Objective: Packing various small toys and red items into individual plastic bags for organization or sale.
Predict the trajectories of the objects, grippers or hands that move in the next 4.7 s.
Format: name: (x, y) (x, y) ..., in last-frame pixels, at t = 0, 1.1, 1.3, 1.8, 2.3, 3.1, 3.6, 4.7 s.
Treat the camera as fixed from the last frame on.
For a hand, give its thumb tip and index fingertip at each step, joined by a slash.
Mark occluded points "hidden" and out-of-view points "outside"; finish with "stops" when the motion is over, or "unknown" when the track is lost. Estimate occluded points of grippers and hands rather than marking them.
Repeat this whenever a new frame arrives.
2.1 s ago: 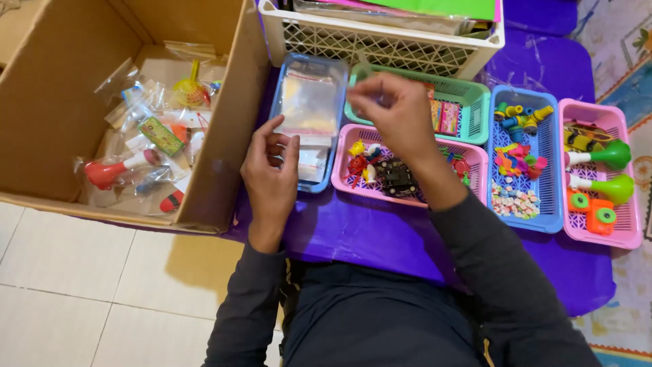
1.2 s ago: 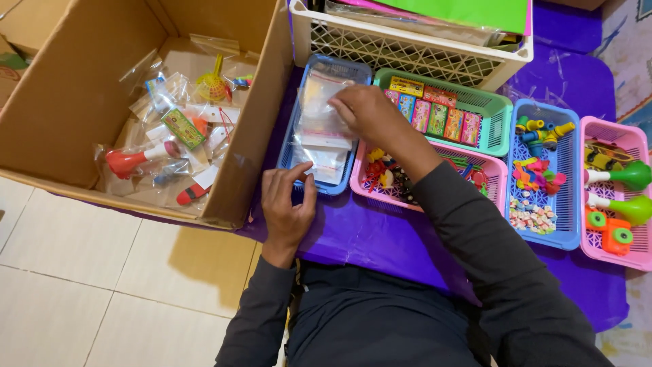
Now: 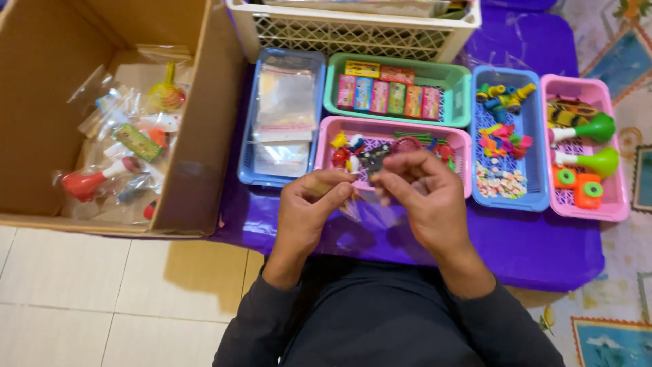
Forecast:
clear self-seal plastic bag: (363, 202) (410, 215) (411, 213) (415, 217) (418, 220) (409, 223) (413, 217) (391, 219)
left hand: (350, 186)/(349, 173) (400, 202)/(391, 190) (401, 201)/(397, 188) (403, 202)/(403, 194) (407, 208)/(411, 201) (409, 213)/(411, 210) (413, 217)/(407, 178) (402, 210)/(389, 174)
right hand: (386, 176)/(389, 160) (431, 214)/(439, 190) (425, 218)/(438, 191) (420, 226)/(430, 209) (423, 229)/(421, 221) (418, 245)/(405, 220) (437, 243)/(419, 202) (387, 258)/(384, 229)

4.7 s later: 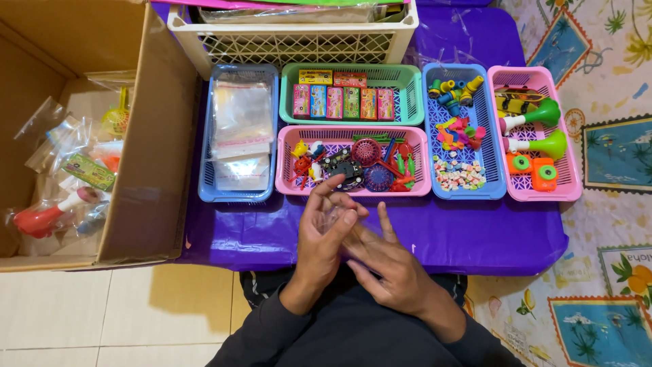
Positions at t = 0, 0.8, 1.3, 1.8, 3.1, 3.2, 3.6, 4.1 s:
clear self-seal plastic bag: (341, 222) (340, 228) (349, 225) (352, 226) stops
green camouflage toy car: (337, 158) (337, 158) (337, 158) (337, 158) (339, 150) (342, 153) (342, 185) (364, 201)
left hand: (354, 211)/(343, 177) (352, 241)/(338, 202) (343, 239)/(338, 209) (349, 241)/(342, 212) (329, 212)/(326, 197) (313, 193)/(302, 172) (351, 193)/(342, 168) (363, 206)/(365, 185)
right hand: (349, 260)/(340, 233) (363, 249)/(351, 242) (370, 248)/(370, 228) (373, 184)/(365, 176) (349, 159)/(344, 147) (350, 163)/(345, 149) (352, 200)/(346, 178) (363, 216)/(371, 179)

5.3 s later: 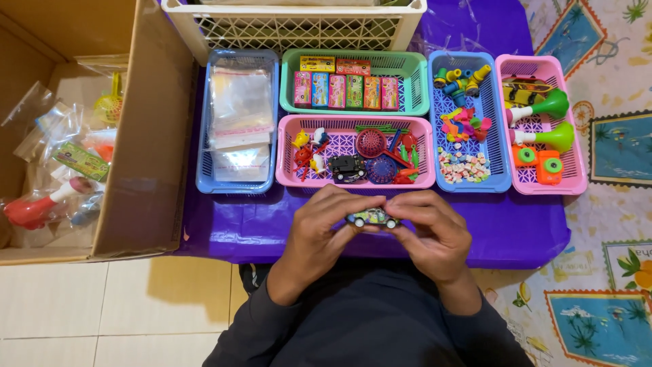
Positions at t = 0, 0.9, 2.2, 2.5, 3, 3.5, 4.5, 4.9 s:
green camouflage toy car: (372, 218) (387, 209) (379, 214) (379, 215) (377, 216) (390, 237) (394, 236) (381, 215)
left hand: (376, 223)/(380, 197) (381, 238)/(383, 186) (374, 222)/(345, 210) (375, 225)/(350, 181) (375, 221)/(371, 207) (379, 238)/(366, 222) (388, 243)/(378, 228) (384, 221)/(370, 192)
right hand: (388, 224)/(390, 208) (399, 214)/(396, 194) (383, 225)/(393, 208) (383, 224)/(393, 209) (383, 220)/(381, 201) (445, 266)/(359, 198) (486, 219)/(390, 174) (386, 240)/(395, 210)

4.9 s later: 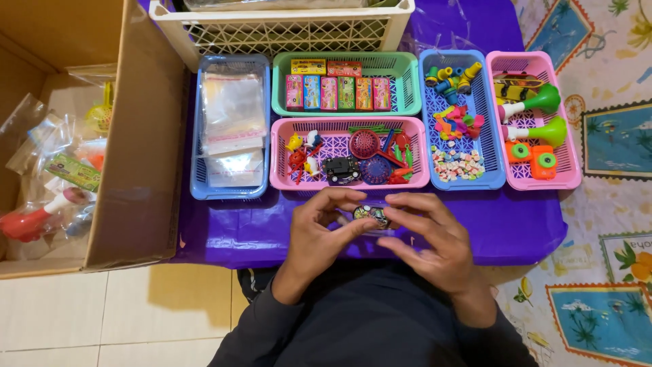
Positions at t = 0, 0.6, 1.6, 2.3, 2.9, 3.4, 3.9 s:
clear self-seal plastic bag: (369, 228) (367, 218) (357, 223) (358, 223) (351, 223) (359, 225) (363, 216)
green camouflage toy car: (372, 216) (419, 216) (378, 219) (376, 219) (356, 222) (359, 226) (366, 220)
left hand: (376, 222)/(361, 194) (349, 228)/(342, 200) (343, 226)/(334, 223) (361, 234)/(353, 203) (362, 227)/(354, 200) (375, 244)/(361, 206) (365, 229)/(357, 201)
right hand: (378, 241)/(385, 211) (415, 225)/(412, 203) (385, 231)/(388, 212) (382, 234)/(395, 217) (375, 237)/(379, 235) (371, 236)/(375, 217) (384, 219)/(389, 226)

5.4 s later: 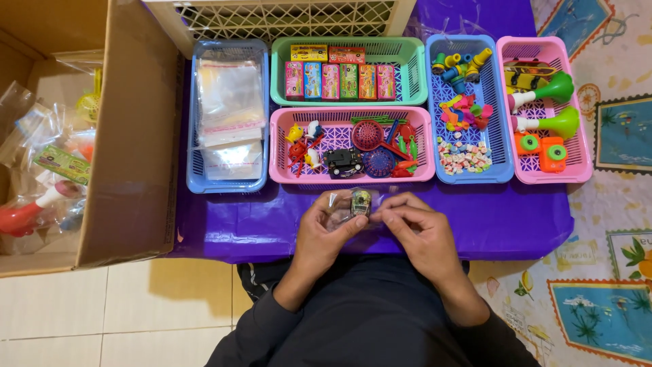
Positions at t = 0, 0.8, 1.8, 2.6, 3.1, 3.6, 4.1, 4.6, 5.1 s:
clear self-seal plastic bag: (361, 207) (365, 212) (378, 203) (379, 201) (372, 198) (380, 207) (370, 212) (370, 207) (372, 202)
green camouflage toy car: (360, 203) (366, 215) (373, 209) (368, 209) (363, 213) (376, 225) (367, 225) stops
left hand: (364, 219)/(351, 194) (348, 205)/(354, 191) (360, 233)/(354, 193) (360, 228)/(349, 187) (348, 228)/(341, 179) (368, 238)/(366, 201) (351, 206)/(360, 203) (362, 220)/(361, 206) (353, 216)/(354, 201)
right hand: (383, 211)/(373, 219) (395, 207)/(398, 210) (407, 200)/(405, 198) (384, 236)/(385, 199) (393, 235)/(389, 205) (395, 212)/(388, 213) (387, 220)/(389, 212) (377, 223)/(381, 215) (382, 219)/(383, 209)

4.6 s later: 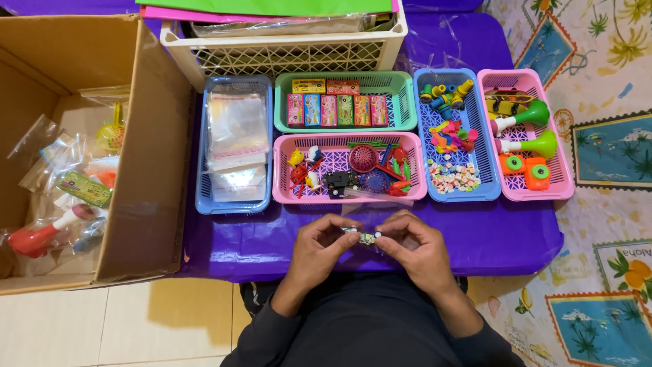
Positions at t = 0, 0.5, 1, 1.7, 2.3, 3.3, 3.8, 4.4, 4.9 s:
clear self-seal plastic bag: (367, 222) (368, 218) (368, 234) (372, 245) (370, 243) (364, 254) (365, 257) (372, 248) (375, 250)
green camouflage toy car: (363, 236) (366, 236) (365, 251) (370, 263) (372, 262) (367, 263) (368, 263) stops
left hand: (360, 235)/(359, 221) (352, 231)/(352, 217) (353, 228)/(353, 224) (357, 249)/(349, 227) (359, 249)/(366, 252) (356, 249)/(354, 239) (356, 250)/(351, 245) (359, 250)/(352, 243) (360, 251)/(357, 241)
right hand: (374, 237)/(377, 229) (379, 233)/(379, 224) (388, 233)/(383, 234) (394, 247)/(404, 233) (382, 246)/(375, 243) (350, 223)/(349, 224) (349, 225)/(354, 224) (391, 211)/(392, 212) (450, 191)/(450, 189)

